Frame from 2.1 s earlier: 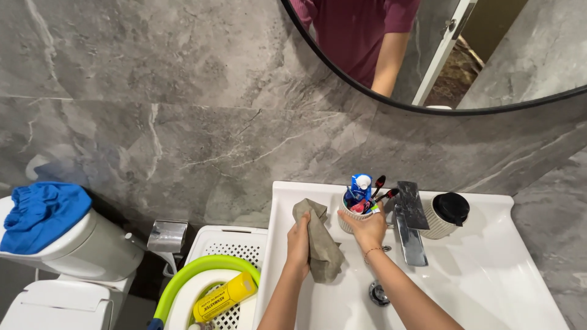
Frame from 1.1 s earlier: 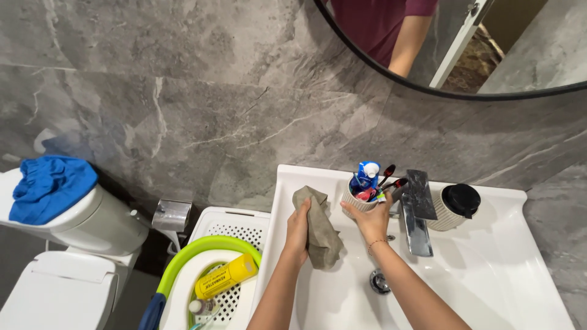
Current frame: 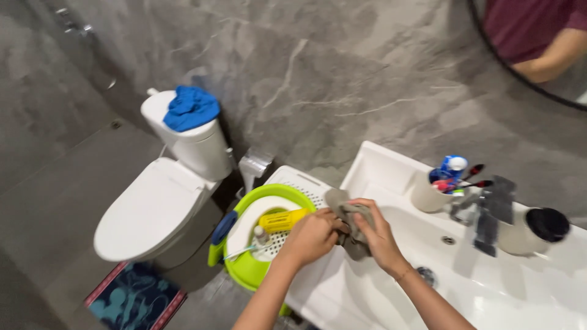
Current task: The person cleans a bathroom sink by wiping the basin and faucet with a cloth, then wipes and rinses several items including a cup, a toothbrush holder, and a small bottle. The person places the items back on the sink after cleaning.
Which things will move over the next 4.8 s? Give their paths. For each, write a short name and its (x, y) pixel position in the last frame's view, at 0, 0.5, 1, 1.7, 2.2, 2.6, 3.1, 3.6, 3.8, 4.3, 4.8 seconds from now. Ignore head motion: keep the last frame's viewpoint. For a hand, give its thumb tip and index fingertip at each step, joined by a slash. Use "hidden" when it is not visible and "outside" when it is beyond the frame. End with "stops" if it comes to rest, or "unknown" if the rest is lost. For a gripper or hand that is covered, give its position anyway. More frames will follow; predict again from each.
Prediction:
grey cleaning cloth: (351, 225) (271, 208) (273, 211) (269, 195) (308, 139) (487, 171) outside outside outside outside outside
small clear purple bottle with white cap: (261, 237) (261, 237) (258, 229) (248, 207) (307, 151) (427, 193) (512, 161) (578, 203) outside outside outside
left hand: (335, 234)/(344, 232) (247, 219)/(246, 210) (261, 235)/(257, 222) (247, 201)/(246, 195) (319, 155)/(314, 139) (442, 137)/(447, 123) (536, 146)/(525, 131) outside outside outside outside
right hand: (359, 212)/(353, 204) (278, 187)/(277, 189) (275, 193)/(274, 196) (283, 171)/(280, 173) (324, 153)/(316, 136) (486, 182)/(486, 162) (548, 213)/outside outside outside outside outside

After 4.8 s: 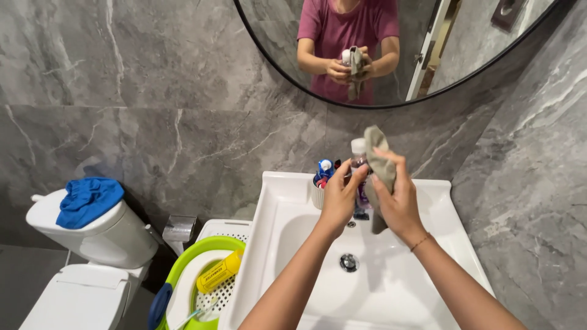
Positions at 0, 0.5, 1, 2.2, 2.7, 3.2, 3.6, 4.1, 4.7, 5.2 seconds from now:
grey cleaning cloth: (380, 170) (371, 175) (383, 200) (379, 253) (409, 285) outside (435, 325) stops
small clear purple bottle with white cap: (360, 170) (356, 185) (353, 195) (346, 226) (380, 246) (403, 272) (408, 261) (392, 226) (375, 178) (367, 182)
left hand: (364, 168)/(368, 164) (345, 168)/(356, 160) (359, 189)/(361, 176) (338, 215)/(337, 200) (373, 235)/(370, 221) (405, 269)/(394, 247) (410, 264)/(394, 238) (362, 224)/(359, 217) (352, 181)/(352, 175) (349, 173)/(348, 171)
right hand: (377, 179)/(380, 152) (383, 204)/(372, 173) (399, 211)/(384, 188) (381, 243)/(372, 227) (407, 264)/(399, 241) outside/(425, 310) (406, 276)/(413, 253) (389, 233)/(399, 217) (371, 190)/(378, 173) (366, 193)/(367, 178)

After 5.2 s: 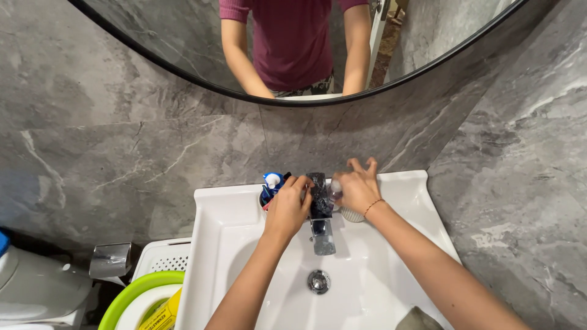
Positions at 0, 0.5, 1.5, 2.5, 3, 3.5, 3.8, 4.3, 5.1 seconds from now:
grey cleaning cloth: (419, 321) (419, 321) (419, 321) outside (283, 323) (255, 270) (259, 299) (258, 245) (336, 225)
left hand: (310, 191)/(309, 186) (313, 189)/(310, 184) (317, 197)/(313, 190) outside/(289, 328) outside/(211, 325) (193, 308)/(202, 287) (198, 282)/(206, 263) (197, 273)/(204, 255) (233, 264)/(242, 248)
right hand: (337, 204)/(337, 184) (334, 209)/(339, 189) (338, 205)/(336, 177) outside outside (228, 284)/(240, 259) (247, 292)/(244, 282) (233, 262)/(226, 246) (350, 247)/(334, 233)

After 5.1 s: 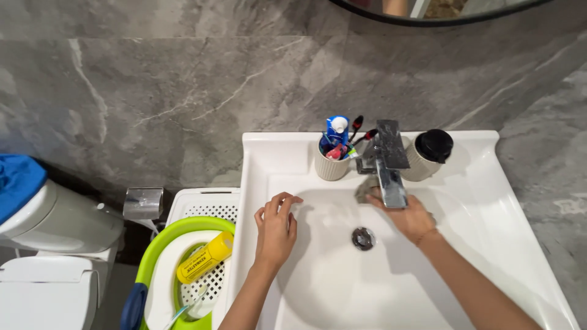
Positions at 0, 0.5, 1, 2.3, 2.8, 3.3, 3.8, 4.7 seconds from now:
grey cleaning cloth: (371, 192) (463, 199) (452, 220) (386, 299) (441, 266) (458, 255) (495, 227) outside
left hand: (290, 220)/(299, 204) (342, 228)/(354, 222) (343, 246)/(352, 241) (313, 267)/(319, 262) (324, 260)/(330, 256) (373, 250)/(379, 247) (417, 260)/(425, 252) (297, 291)/(305, 279)
right hand: (401, 212)/(384, 198) (471, 212)/(449, 199) (446, 243)/(420, 223) (379, 291)/(351, 285) (439, 257)/(424, 260) (457, 267)/(432, 262) (488, 253)/(460, 233) outside/(346, 318)

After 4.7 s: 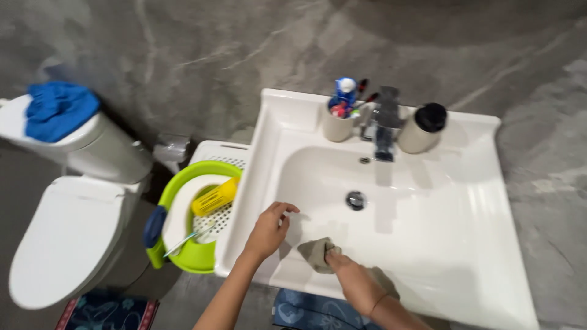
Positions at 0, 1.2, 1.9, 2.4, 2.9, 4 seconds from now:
grey cleaning cloth: (326, 257) (245, 162) (264, 131) (334, 182) (378, 168) (395, 148)
yellow plastic bottle: (216, 197) (222, 198) (207, 151) (303, 154) (347, 142) (355, 152)
left hand: (286, 220)/(295, 212) (232, 205)/(225, 178) (209, 150)/(182, 128) (295, 113)/(290, 114) (351, 99)/(343, 104) (375, 122)/(345, 86)
right hand: (344, 273)/(325, 253) (227, 158)/(230, 145) (263, 125)/(262, 101) (344, 180)/(352, 144) (378, 158)/(399, 133) (388, 143)/(407, 105)

